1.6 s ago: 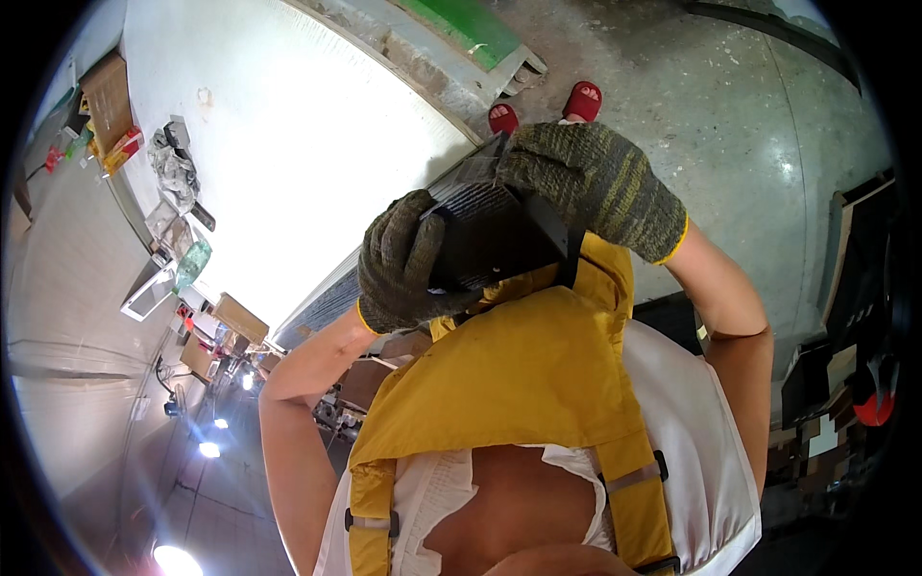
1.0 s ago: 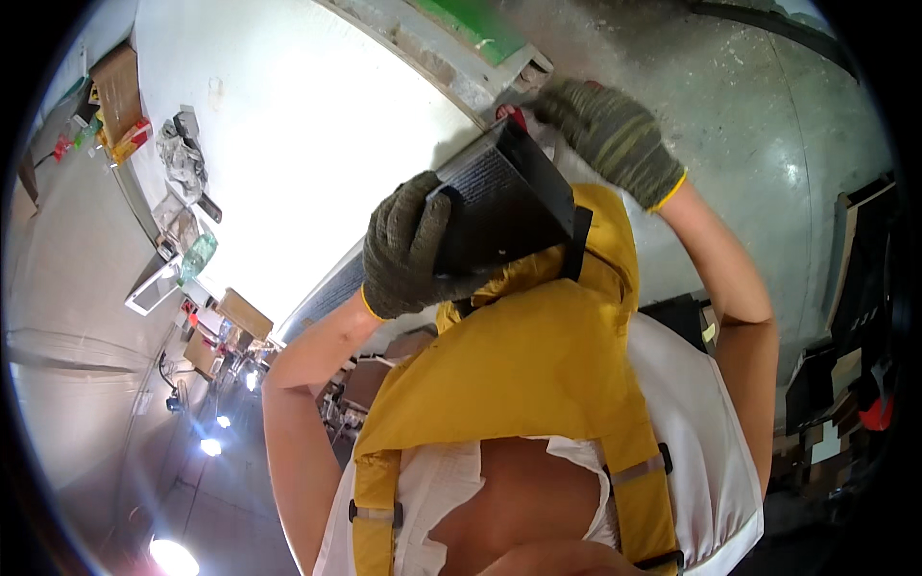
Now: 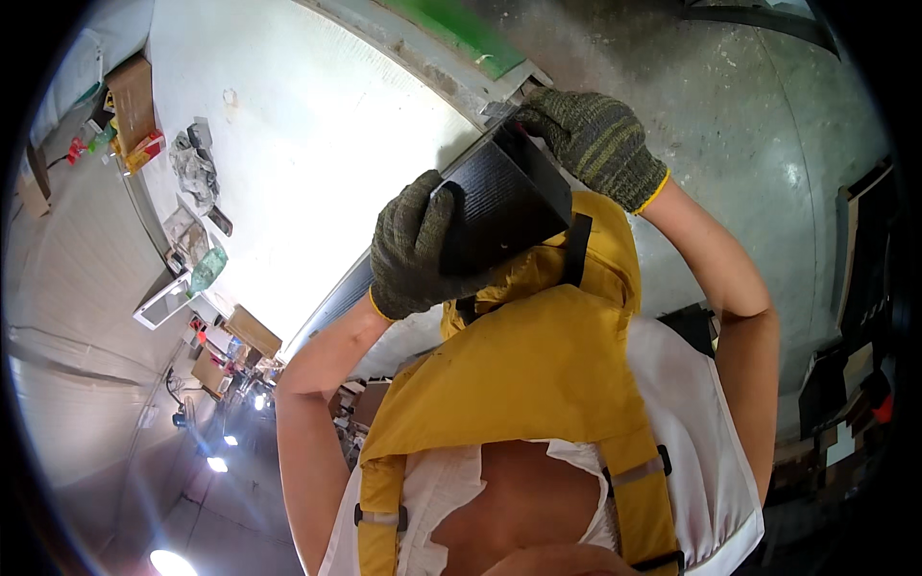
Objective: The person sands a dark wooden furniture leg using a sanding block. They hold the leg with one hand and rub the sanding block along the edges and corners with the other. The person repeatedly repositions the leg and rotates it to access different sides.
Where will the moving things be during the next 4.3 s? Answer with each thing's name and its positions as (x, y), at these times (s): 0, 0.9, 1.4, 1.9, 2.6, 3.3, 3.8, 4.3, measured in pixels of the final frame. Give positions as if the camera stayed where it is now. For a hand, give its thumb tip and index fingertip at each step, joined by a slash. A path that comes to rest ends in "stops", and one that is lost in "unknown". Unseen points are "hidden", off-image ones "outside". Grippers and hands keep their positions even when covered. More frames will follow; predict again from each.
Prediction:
stack of long black wooden boards: (480, 206) (475, 187) (481, 211) (482, 212) (483, 210) (484, 213) (480, 215) (476, 222)
flat metal scraper blade: (501, 111) (444, 269) (508, 122) (516, 101) (529, 134) (527, 120) (518, 123) (487, 153)
left hand: (485, 262)/(447, 186) (485, 261)/(448, 186) (486, 269)/(457, 195) (483, 271)/(463, 206) (492, 274)/(463, 210) (490, 277)/(448, 195) stops
right hand: (542, 140)/(525, 114) (537, 164)/(513, 136) (557, 149)/(528, 121) (557, 110)/(536, 103) (567, 141)/(550, 125) (562, 146)/(545, 122) (553, 155)/(530, 137) (546, 161)/(514, 145)

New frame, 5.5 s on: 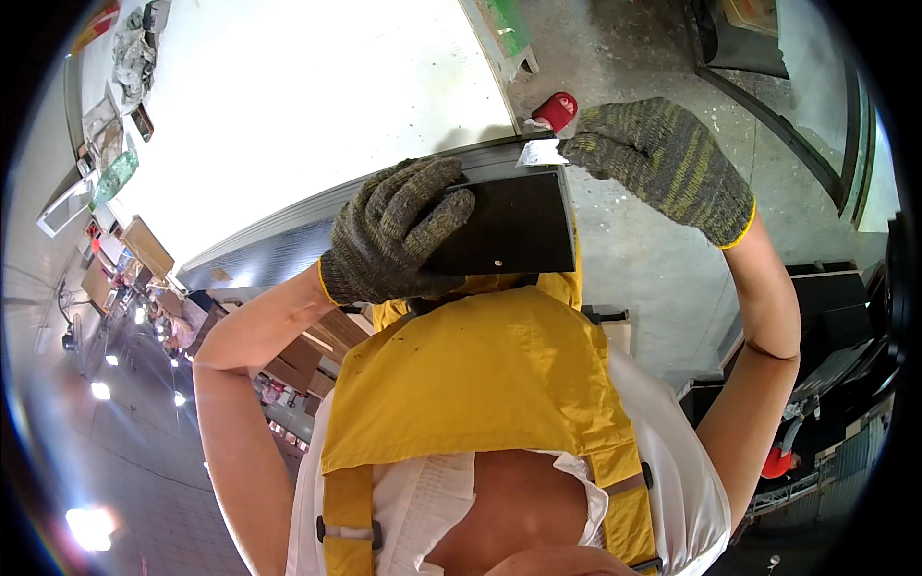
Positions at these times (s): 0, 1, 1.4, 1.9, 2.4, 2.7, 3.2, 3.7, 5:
stack of long black wooden boards: (475, 223) (464, 211) (459, 212) (470, 203) (459, 195) (456, 192) stops
flat metal scraper blade: (542, 153) (516, 151) (513, 132) (593, 161) (544, 178) (537, 189) (535, 190) (550, 193) (543, 149)
left hand: (458, 270)/(470, 197) (443, 262)/(447, 181) (442, 253)/(445, 182) (436, 252)/(455, 180) (432, 245)/(448, 175) (426, 244)/(445, 179) (426, 233)/(444, 165) stops
right hand: (600, 157)/(572, 133) (560, 181)/(547, 155) (559, 162)/(551, 138) (586, 199)/(586, 177) (543, 219)/(551, 196) (539, 235)/(552, 214) (515, 223)/(548, 203) (503, 232)/(529, 214) (504, 179)/(529, 165)

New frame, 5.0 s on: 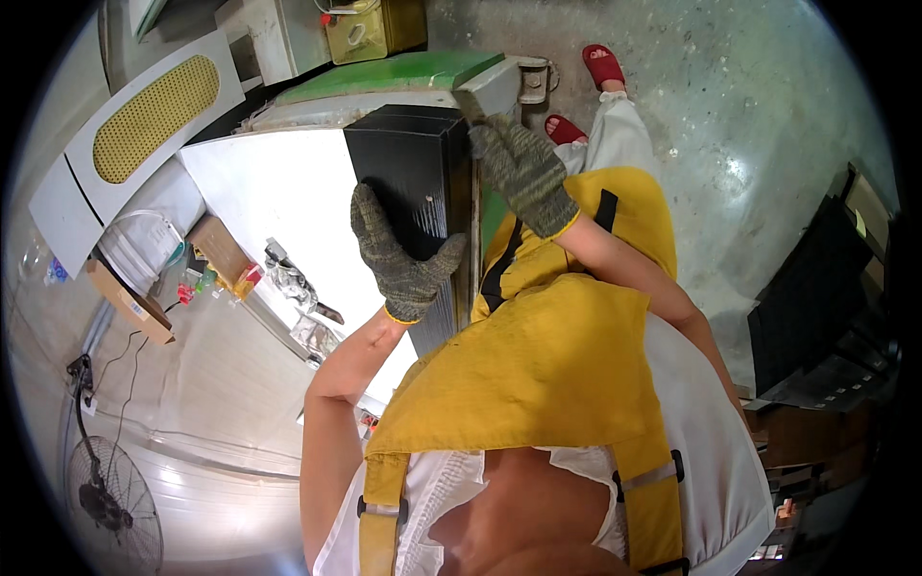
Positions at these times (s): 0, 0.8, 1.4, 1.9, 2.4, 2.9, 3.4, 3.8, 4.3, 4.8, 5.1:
flat metal scraper blade: (470, 107) (459, 127) (441, 128) (446, 127) (493, 123) (506, 122) (441, 144) (494, 129) (494, 111) (490, 100) (459, 115)
right hand: (485, 150)/(480, 124) (488, 165)/(482, 140) (490, 167)/(473, 140) (513, 147)/(474, 125) (535, 148)/(511, 129) (529, 140)/(515, 124) (504, 170)/(472, 142) (516, 179)/(496, 149) (503, 167)/(492, 141) (523, 143)/(503, 114) (497, 139)/(488, 116)

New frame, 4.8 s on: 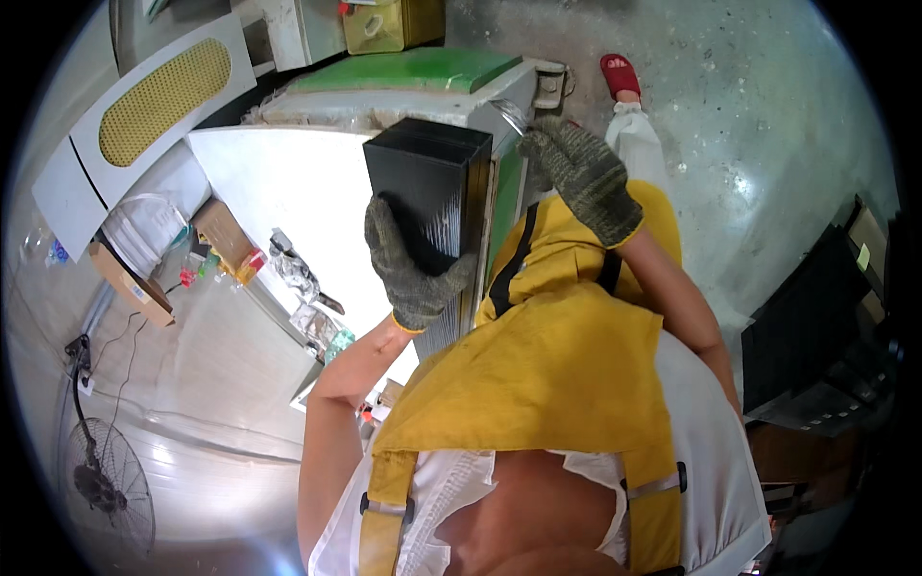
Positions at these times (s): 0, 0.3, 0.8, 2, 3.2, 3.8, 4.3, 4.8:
flat metal scraper blade: (510, 118) (478, 133) (500, 122) (523, 129) hidden (496, 229) (484, 160) (469, 173)
left hand: (471, 256)/(384, 205) (473, 255)/(388, 205) (481, 260)/(389, 205) (484, 240)/(387, 185) (486, 233)/(390, 188) stops
right hand: (539, 163)/(522, 133) (514, 160)/(508, 136) (533, 170)/(513, 150) (558, 167)/(542, 147) (501, 265)/(480, 247) (515, 256)/(498, 225) (522, 229)/(500, 194) (511, 238)/(496, 200)

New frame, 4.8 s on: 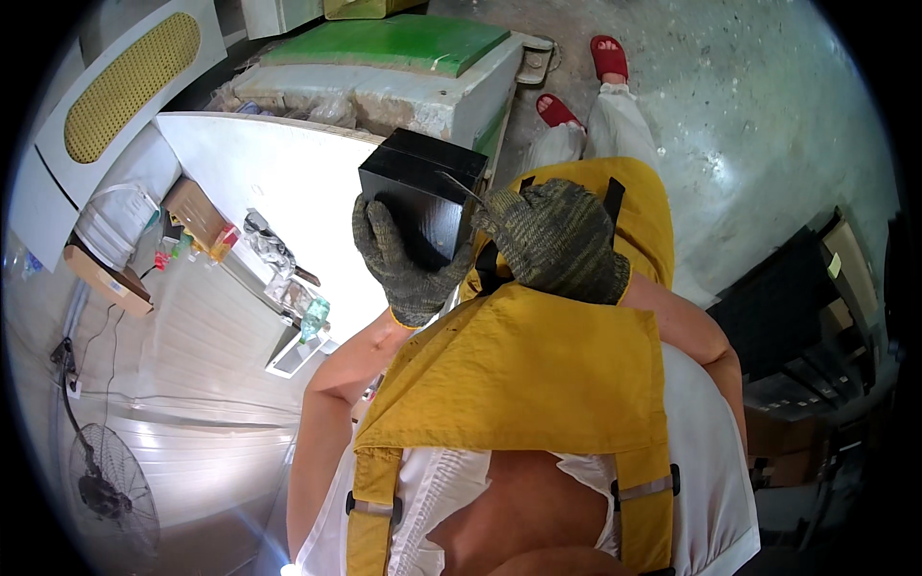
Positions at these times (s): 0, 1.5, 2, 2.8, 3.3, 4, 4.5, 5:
flat metal scraper blade: (461, 187) (425, 246) (480, 179) (481, 164) (482, 156) (490, 126) (498, 132) (395, 146)
left hand: (468, 240)/(380, 205) (466, 234)/(379, 200) (464, 237)/(383, 200) (467, 239)/(381, 198) (468, 240)/(380, 199) (465, 238)/(380, 196) (467, 237)/(383, 199) (475, 238)/(397, 197)
right hand: (499, 255)/(486, 215) (485, 257)/(470, 237) (487, 228)/(475, 205) (490, 204)/(479, 174) (494, 194)/(484, 169) (499, 181)/(492, 160) (518, 168)/(507, 152) (457, 138)/(420, 135)

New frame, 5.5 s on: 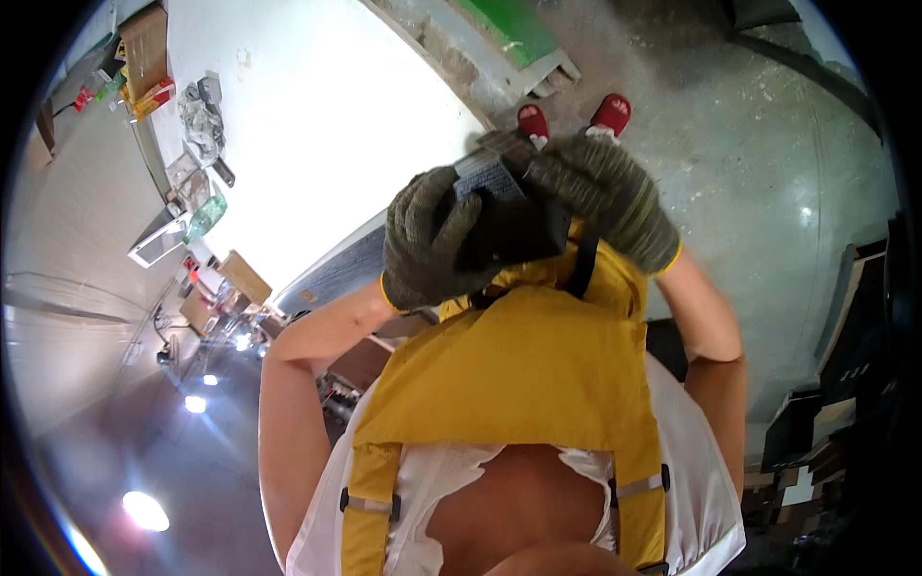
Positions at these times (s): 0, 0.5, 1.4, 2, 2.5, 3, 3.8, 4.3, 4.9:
stack of long black wooden boards: (493, 219) (379, 245) (367, 234) (367, 230) (365, 230) (369, 227) (366, 230) (365, 231) (370, 253)
flat metal scraper blade: (504, 145) (611, 112) (544, 166) (535, 153) (529, 135) (561, 130) (557, 120) (556, 130) (587, 106)
left hand: (494, 253)/(474, 197) (510, 263)/(500, 199) (502, 229)/(463, 176) (500, 228)/(464, 176) (501, 226)/(460, 175) (502, 233)/(459, 181) (498, 233)/(452, 177) (497, 236)/(454, 183) (502, 229)/(457, 177)
right hand: (569, 174)/(550, 157) (618, 135)/(608, 135) (596, 155)/(567, 151) (573, 141)/(558, 133) (581, 134)/(546, 132) (595, 131)/(578, 126) (583, 151)/(572, 143) (581, 161)/(568, 157) (618, 136)/(601, 120)

